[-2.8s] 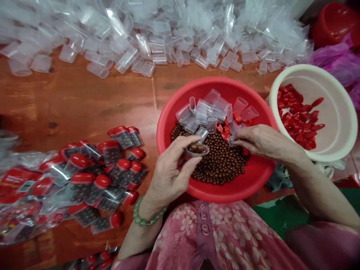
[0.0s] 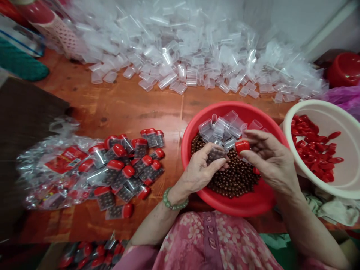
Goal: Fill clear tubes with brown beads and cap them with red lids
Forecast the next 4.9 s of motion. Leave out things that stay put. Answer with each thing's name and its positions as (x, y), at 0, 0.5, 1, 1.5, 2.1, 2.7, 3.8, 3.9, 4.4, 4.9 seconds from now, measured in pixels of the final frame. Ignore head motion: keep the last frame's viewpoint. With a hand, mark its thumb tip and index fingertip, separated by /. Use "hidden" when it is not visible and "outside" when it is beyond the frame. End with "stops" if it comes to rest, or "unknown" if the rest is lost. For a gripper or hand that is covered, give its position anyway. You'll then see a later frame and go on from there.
clear plastic tube: (218, 156) (223, 159) (229, 163) (224, 159) (193, 152) (142, 151) (120, 185) stops
red lid: (242, 146) (230, 152) (232, 157) (226, 150) (195, 141) (145, 143) (123, 173) stops
clear plastic tube: hidden hidden hidden hidden (241, 158) (242, 156) (215, 177) (218, 170) (229, 159) (228, 156)
left hand: (229, 160)/(226, 155) (227, 165)/(224, 166) (228, 170)/(224, 171) (236, 162)/(234, 160) (210, 157)/(209, 144) (151, 158)/(152, 139) (205, 152)/(209, 149) stops
right hand: (238, 152)/(239, 135) (229, 158)/(225, 152) (230, 165)/(224, 160) (214, 169)/(217, 139) (236, 162)/(232, 138) (244, 163)/(243, 155) (220, 178)/(204, 174) (220, 178)/(210, 167) (229, 165)/(222, 152) (230, 161)/(224, 156)

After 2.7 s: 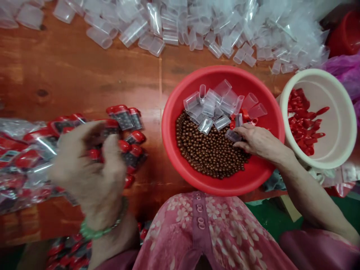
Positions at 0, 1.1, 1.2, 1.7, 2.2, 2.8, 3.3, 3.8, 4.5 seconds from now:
clear plastic tube: (110, 134) (85, 179) stops
red lid: (111, 124) (86, 165) stops
clear plastic tube: (233, 136) (205, 159) (208, 152) (219, 139) (219, 136) (211, 137) (201, 139) (196, 126) (208, 136)
left hand: (117, 144)/(110, 117) (192, 134)/(197, 130) (193, 134)/(197, 130) (194, 134)/(197, 129) (193, 133)/(196, 129) (187, 133)/(195, 128) (198, 149)/(192, 119) (201, 133)/(202, 113) (216, 141)/(220, 133)
right hand: (235, 143)/(234, 135) (211, 160)/(193, 157) (210, 160)/(199, 149) (219, 145)/(212, 132) (220, 141)/(214, 137) (199, 152)/(189, 147) (200, 151)/(196, 141) (209, 148)/(201, 117) (263, 136)/(255, 139)

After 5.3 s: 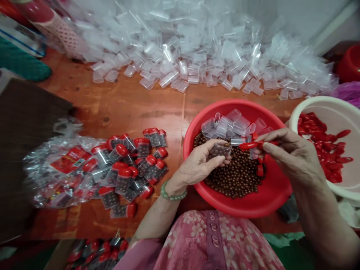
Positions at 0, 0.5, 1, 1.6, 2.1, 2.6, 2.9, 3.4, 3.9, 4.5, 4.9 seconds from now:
clear plastic tube: (220, 151) (219, 152) (219, 152) (218, 153) (217, 153) (218, 153) (214, 149) (208, 146) (218, 159) (211, 153) (206, 151)
red lid: (248, 146) (244, 153) (241, 144) (246, 144) (243, 146) (233, 146) (236, 137) (232, 158) (232, 161) (236, 133) (211, 140)
left hand: (229, 158)/(230, 146) (227, 158)/(229, 149) (224, 156)/(231, 148) (223, 155)/(230, 145) (222, 155)/(230, 145) (223, 156)/(229, 145) (226, 156)/(226, 146) (225, 151)/(219, 143) (227, 165)/(228, 160) (227, 158)/(226, 152) (224, 158)/(221, 157)
right hand: (262, 145)/(261, 141) (253, 152)/(248, 152) (244, 140)/(246, 140) (247, 135)/(253, 144) (245, 137)/(248, 143) (238, 138)/(242, 145) (244, 137)/(242, 136) (219, 163)/(224, 146) (225, 168)/(216, 144) (231, 137)/(235, 128) (206, 143)/(211, 135)

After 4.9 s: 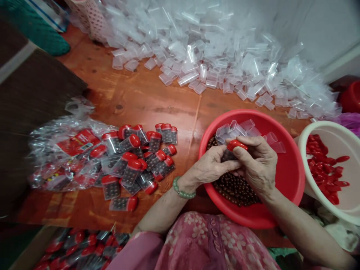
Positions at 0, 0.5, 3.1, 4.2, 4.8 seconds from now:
clear plastic tube: (230, 155) (228, 155) (94, 159) (99, 157) (99, 157)
red lid: (237, 146) (233, 148) hidden (109, 149) (109, 149)
left hand: (254, 165)/(242, 163) (248, 162)/(238, 168) (111, 151)/(112, 146) (219, 149)/(227, 146) (240, 172)/(247, 157)
right hand: (233, 147)/(236, 141) (235, 152)/(232, 149) (257, 155)/(256, 142) (222, 181)/(214, 175) (241, 175)/(230, 172)

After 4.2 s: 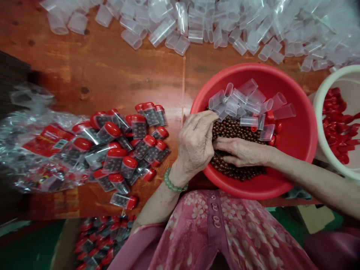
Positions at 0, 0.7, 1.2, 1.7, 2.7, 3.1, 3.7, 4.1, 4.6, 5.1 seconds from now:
clear plastic tube: hidden (233, 142) (235, 139) (232, 136) (231, 135) (226, 134) (232, 135) (232, 135) (233, 138) (234, 131)
red lid: hidden hidden hidden hidden hidden (254, 143) (248, 138) (271, 117) (261, 121) (268, 111)
left hand: (211, 124)/(221, 118) (239, 149)/(247, 129) (244, 144)/(250, 133) (250, 145)/(251, 133) (246, 143)/(242, 133) (242, 139)/(235, 133) (245, 145)/(243, 124) (252, 149)/(249, 135) (251, 149)/(250, 140) (252, 140)/(250, 132)
right hand: (221, 158)/(212, 153) (240, 152)/(227, 150) (252, 143)/(250, 136) unknown

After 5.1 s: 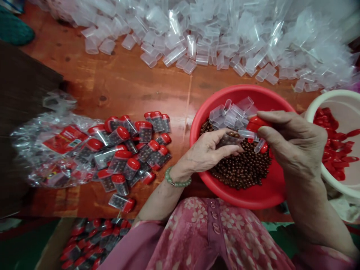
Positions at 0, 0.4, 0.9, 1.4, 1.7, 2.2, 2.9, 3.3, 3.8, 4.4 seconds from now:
red lid: (257, 124) (261, 121) (244, 129) (251, 130) (256, 126) (235, 133) (229, 131) (227, 130) (231, 133) (229, 136)
left hand: (244, 149)/(244, 142) (242, 155)/(242, 128) (244, 155)/(247, 138) (241, 148)/(244, 134) (241, 146)/(243, 133) (248, 153)/(250, 145) (241, 145)/(237, 147) (239, 140)/(235, 144) (240, 146)/(247, 141) (238, 146)/(239, 146)
right hand: (254, 129)/(252, 115) (260, 125)/(262, 111) (244, 133)/(242, 120) (251, 136)/(250, 124) (254, 132)/(256, 119) (237, 138)/(237, 129) (218, 150)/(224, 122) (217, 149)/(222, 121) (235, 138)/(234, 129) (229, 147)/(226, 134)

